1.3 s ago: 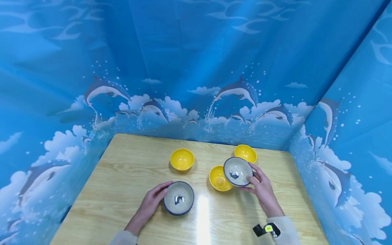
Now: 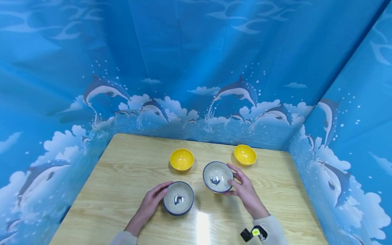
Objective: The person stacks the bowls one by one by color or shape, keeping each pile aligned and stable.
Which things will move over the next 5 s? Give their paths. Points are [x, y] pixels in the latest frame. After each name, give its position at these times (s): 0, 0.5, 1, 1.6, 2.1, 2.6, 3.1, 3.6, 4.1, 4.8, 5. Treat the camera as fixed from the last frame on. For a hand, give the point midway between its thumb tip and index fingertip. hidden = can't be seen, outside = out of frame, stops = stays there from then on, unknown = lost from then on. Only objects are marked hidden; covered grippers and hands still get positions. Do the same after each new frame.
grey ceramic bowl with blue rim: [218, 177] [211, 180] [203, 183] [195, 188] [191, 190] [187, 192] [184, 193] [183, 194] [181, 194] stops
right hand: [228, 172] [220, 174] [212, 177] [203, 180] [199, 182] [195, 183] [193, 183] [191, 185] [189, 187] stops

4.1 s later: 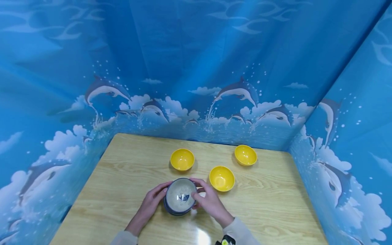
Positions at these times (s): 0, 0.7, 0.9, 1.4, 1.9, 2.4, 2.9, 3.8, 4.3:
right hand: [190, 187] [189, 188] [188, 188] [189, 189] [188, 190] [187, 192] [184, 198] stops

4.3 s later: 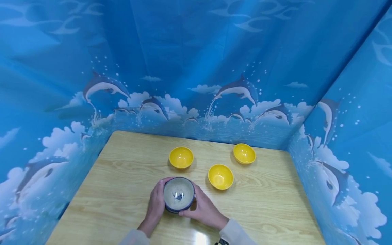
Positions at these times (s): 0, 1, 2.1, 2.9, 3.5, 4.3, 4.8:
yellow bowl: [220, 176] [220, 176] [220, 176] [220, 176] [220, 177] [221, 177] [225, 184]
right hand: [182, 196] [182, 195] [198, 192] [226, 172] [230, 171] [230, 174] [234, 180]

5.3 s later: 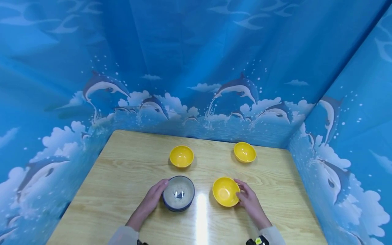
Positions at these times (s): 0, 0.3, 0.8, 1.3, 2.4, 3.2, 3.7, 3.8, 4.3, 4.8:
yellow bowl: [226, 192] [228, 196] stops
left hand: [167, 180] [167, 180] [167, 180] [167, 179] [165, 165] [165, 153] [169, 152] [169, 152] stops

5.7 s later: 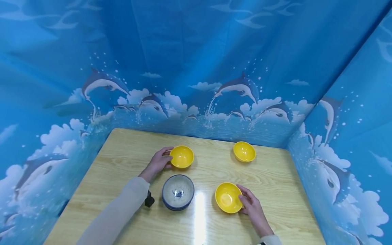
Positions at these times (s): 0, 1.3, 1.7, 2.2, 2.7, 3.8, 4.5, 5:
yellow bowl: [229, 197] [229, 197] [229, 197] [229, 197] [229, 197] [229, 199] [229, 204] [229, 207]
yellow bowl: [182, 157] [194, 158] [199, 159] [204, 163] [209, 168] [219, 179] [227, 185] [229, 193]
left hand: [172, 152] [185, 151] [190, 152] [195, 155] [200, 159] [212, 169] [220, 175] [223, 181]

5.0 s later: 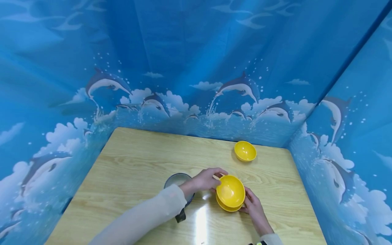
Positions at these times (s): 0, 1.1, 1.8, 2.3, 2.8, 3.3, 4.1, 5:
left hand: [224, 179] [223, 183] [221, 184] [221, 186] stops

